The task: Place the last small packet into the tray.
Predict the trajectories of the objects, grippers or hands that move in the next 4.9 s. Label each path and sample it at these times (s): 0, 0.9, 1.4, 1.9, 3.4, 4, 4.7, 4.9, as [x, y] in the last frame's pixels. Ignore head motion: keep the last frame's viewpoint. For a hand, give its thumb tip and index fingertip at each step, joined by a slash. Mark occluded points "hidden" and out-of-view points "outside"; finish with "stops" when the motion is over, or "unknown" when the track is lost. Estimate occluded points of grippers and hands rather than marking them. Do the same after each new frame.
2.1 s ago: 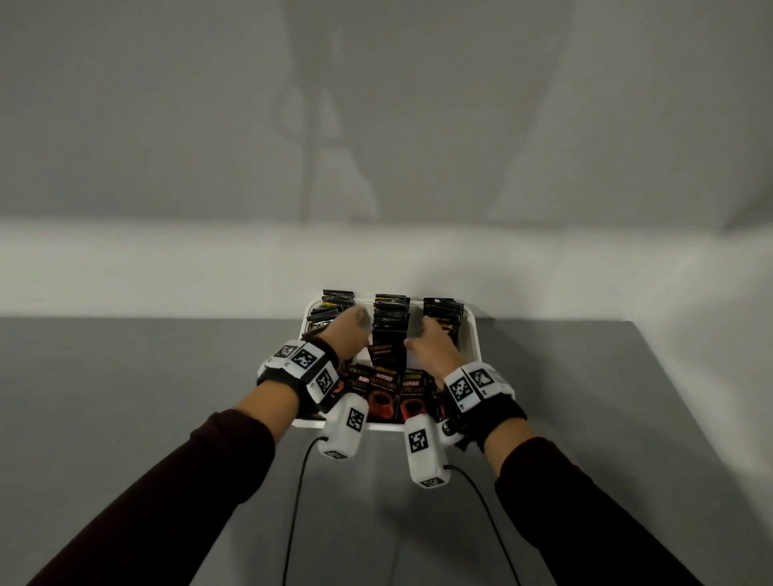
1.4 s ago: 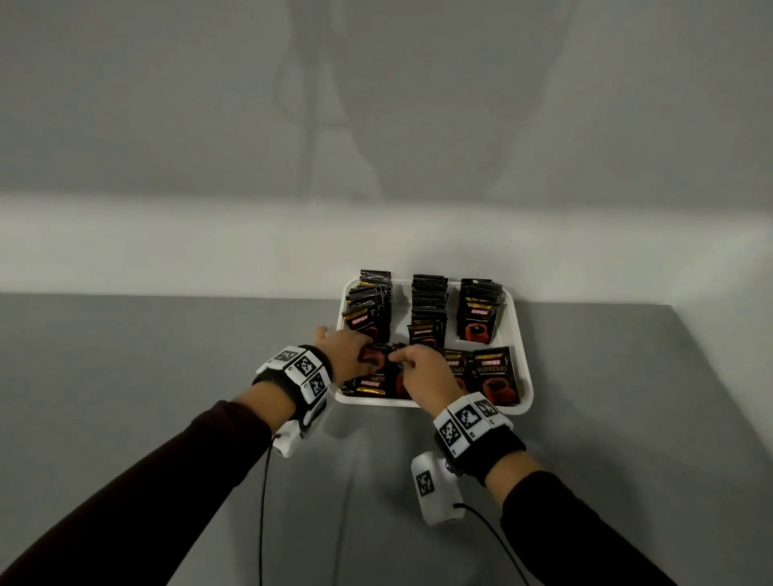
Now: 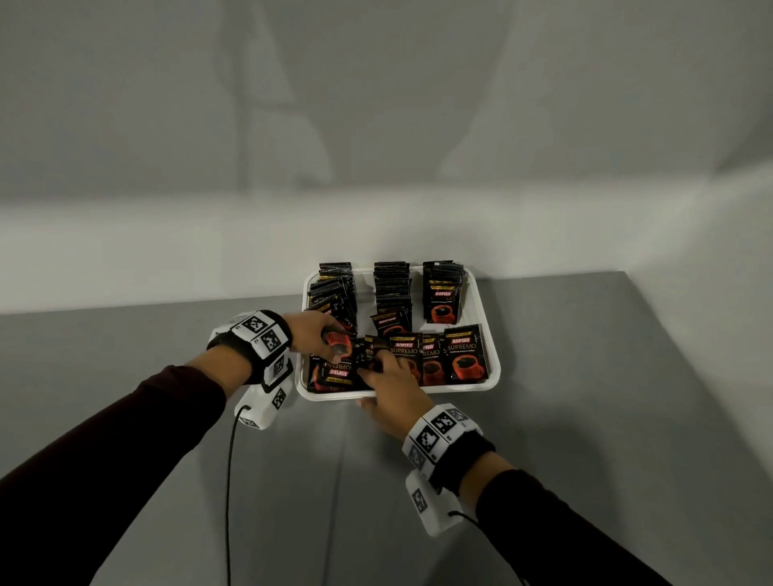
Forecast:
thick bunch of black coffee packets: [335, 365] [319, 321] [337, 313] [337, 321] [336, 328] [331, 342] [333, 354] [335, 346]
left hand: [340, 360]/[343, 333] [319, 313]/[317, 296] [328, 322]/[310, 290] [334, 343]/[329, 307] [322, 335]/[318, 305] [319, 336]/[330, 312] [335, 329]/[337, 328] [326, 304]/[329, 308]
right hand: [359, 396]/[360, 370] [340, 385]/[356, 364] [337, 319]/[330, 313] [326, 336]/[342, 312] [334, 329]/[345, 309] [342, 343]/[334, 322] [342, 366]/[338, 350] [344, 365]/[340, 351]

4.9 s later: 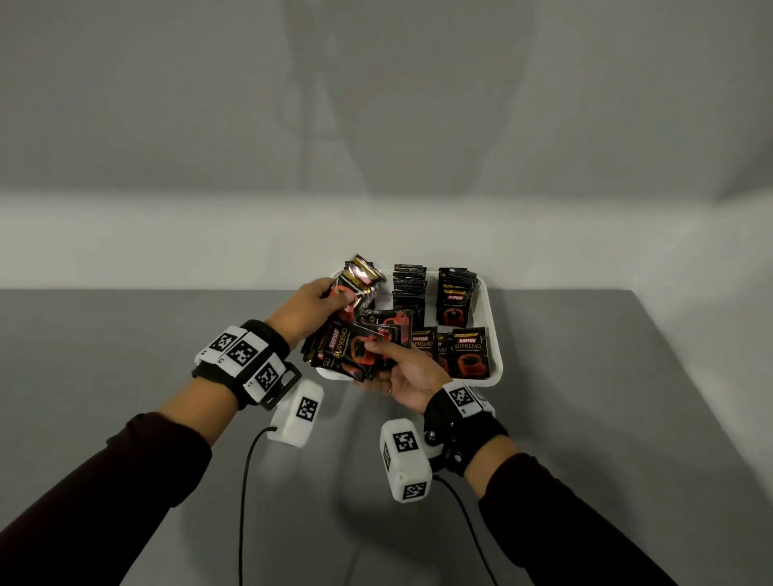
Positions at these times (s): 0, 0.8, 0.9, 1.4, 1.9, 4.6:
thick bunch of black coffee packets: [356, 329] [368, 304] [367, 305] [360, 305] [364, 305] [325, 352]
left hand: [352, 291]/[354, 295] [350, 305]/[366, 312] [350, 303]/[363, 306] [357, 313]/[356, 292] [359, 325]/[365, 298] [311, 338]/[325, 334]
right hand: [364, 346]/[360, 336] [375, 324]/[378, 307] [372, 327]/[373, 314] [403, 306]/[368, 305] [394, 299]/[366, 297] [327, 380]/[333, 315]

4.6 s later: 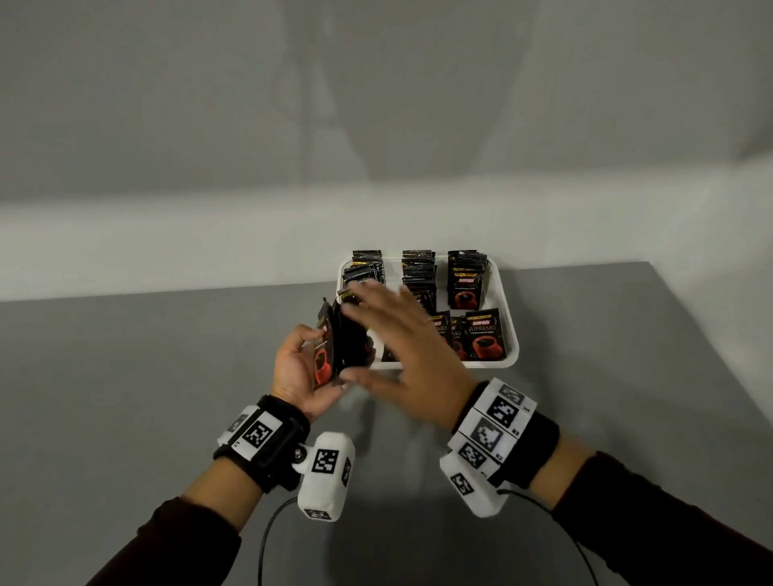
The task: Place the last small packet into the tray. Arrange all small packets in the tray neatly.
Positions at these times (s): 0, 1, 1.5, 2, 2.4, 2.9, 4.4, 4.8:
thick bunch of black coffee packets: [339, 342] [360, 314] [361, 316] [365, 325] [364, 315] [362, 319] stops
small stack of black coffee packets: [435, 332] [435, 332] [435, 332] [435, 332] [435, 332] [435, 332] [414, 337] [405, 332]
left hand: [325, 329]/[338, 324] [360, 324]/[359, 298] [367, 338]/[340, 286] [370, 341]/[345, 280] [372, 337]/[338, 284] [370, 346]/[348, 282] [414, 344]/[392, 334] [401, 331]/[392, 317]
right hand: [343, 369]/[345, 305] [365, 319]/[366, 303] [365, 323]/[367, 303] [381, 338]/[377, 315] [373, 320]/[369, 295] [369, 327]/[363, 292] [436, 359]/[436, 351] [428, 359]/[430, 356]

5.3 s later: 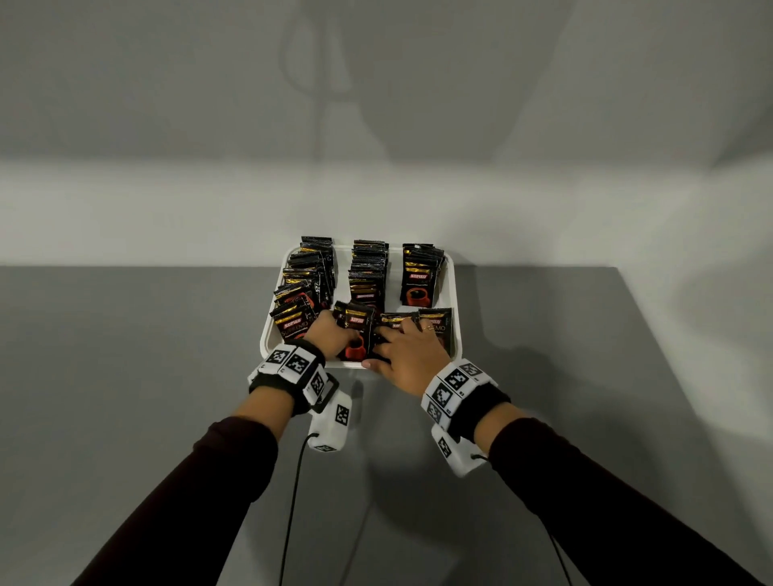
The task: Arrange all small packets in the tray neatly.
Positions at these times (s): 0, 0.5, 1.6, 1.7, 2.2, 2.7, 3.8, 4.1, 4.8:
small stack of black coffee packets: [355, 331] [358, 328] [359, 298] [355, 298] [350, 307] [349, 315] [382, 290] stops
bunch of black and red coffee packets: [434, 326] [434, 326] [434, 326] [434, 326] [434, 326] hidden [426, 340] stops
left hand: [358, 332]/[347, 323] [358, 332]/[343, 310] [361, 318]/[362, 289] [354, 320]/[360, 288] [356, 322]/[353, 281] [347, 321]/[330, 265] [399, 354]/[407, 323] [401, 347]/[407, 317] [401, 339]/[417, 314]
right hand: [365, 359]/[377, 352] [374, 362]/[381, 346] [366, 314]/[373, 292] [366, 317]/[375, 293] [372, 328]/[371, 289] [415, 311]/[411, 284] [425, 358]/[421, 336] [425, 349]/[424, 322] [426, 337]/[426, 310]

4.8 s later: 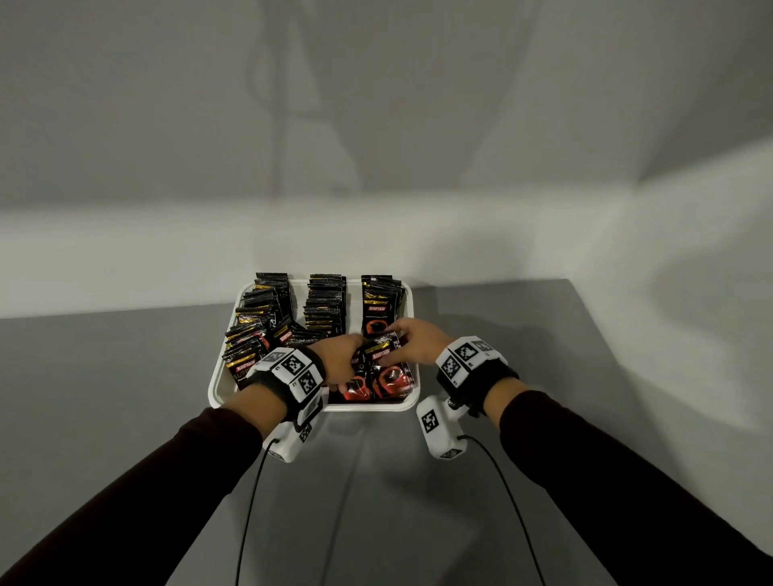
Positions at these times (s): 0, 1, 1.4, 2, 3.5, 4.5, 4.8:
bunch of black and red coffee packets: [389, 365] [418, 334] [429, 333] [466, 337] [397, 338] [391, 336] [391, 336]
few black and red coffee packets: [355, 379] [374, 373] [384, 371] [396, 332] [398, 375] [361, 389] [361, 389]
left hand: [358, 370]/[374, 342] [358, 361]/[381, 320] [372, 348]/[384, 294] [385, 319]/[405, 286] [389, 356]/[386, 338] [242, 418]/[266, 407] [255, 403]/[265, 383]
right hand: [381, 366]/[382, 338] [408, 334]/[420, 320] [425, 331]/[435, 320] [468, 335]/[477, 319] [413, 350]/[407, 319] [359, 410]/[349, 403] [318, 403]/[339, 370]

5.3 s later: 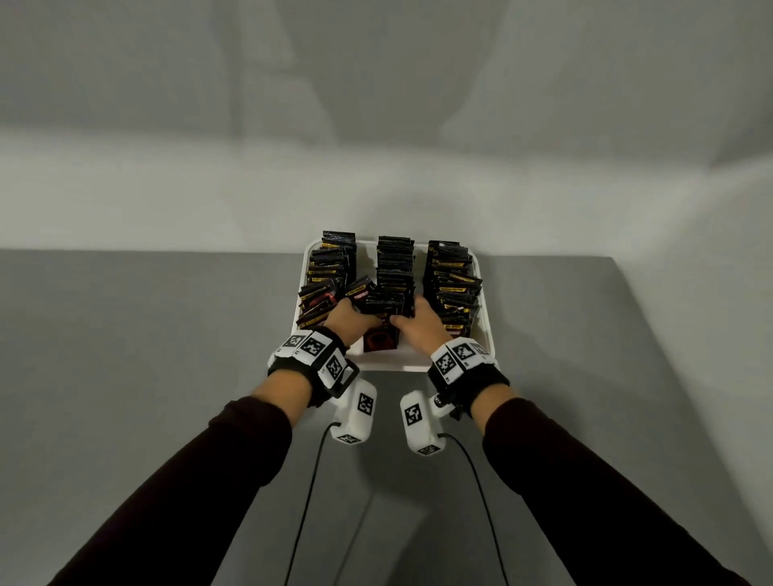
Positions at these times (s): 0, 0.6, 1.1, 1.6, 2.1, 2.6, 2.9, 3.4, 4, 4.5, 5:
thick bunch of black coffee packets: [318, 304] [318, 304] [318, 304] [329, 334] [329, 327] [331, 320] [330, 325] [327, 325] [329, 333] [333, 338] [333, 338]
single black coffee packet: [359, 290] [359, 290] [359, 290] [359, 290] [359, 290] [359, 290] [359, 290] [359, 290] [355, 298] [352, 304] [351, 312]
left hand: [383, 321]/[373, 309] [392, 325]/[367, 278] [381, 313]/[385, 299] [351, 306]/[351, 270] [325, 335]/[312, 298] [312, 317]/[321, 298] [318, 321]/[321, 288] [313, 329]/[302, 283] [350, 291]/[353, 280] [341, 277]/[349, 276] [329, 332]/[332, 323]
right hand: [392, 314]/[402, 299] [394, 313]/[399, 294] [394, 315]/[393, 303] [390, 326]/[410, 283] [389, 310]/[412, 265] [394, 309]/[398, 301] [396, 309]/[408, 291] [331, 338]/[346, 303] [336, 332]/[336, 312] [357, 339]/[357, 318] [358, 292]/[362, 273]

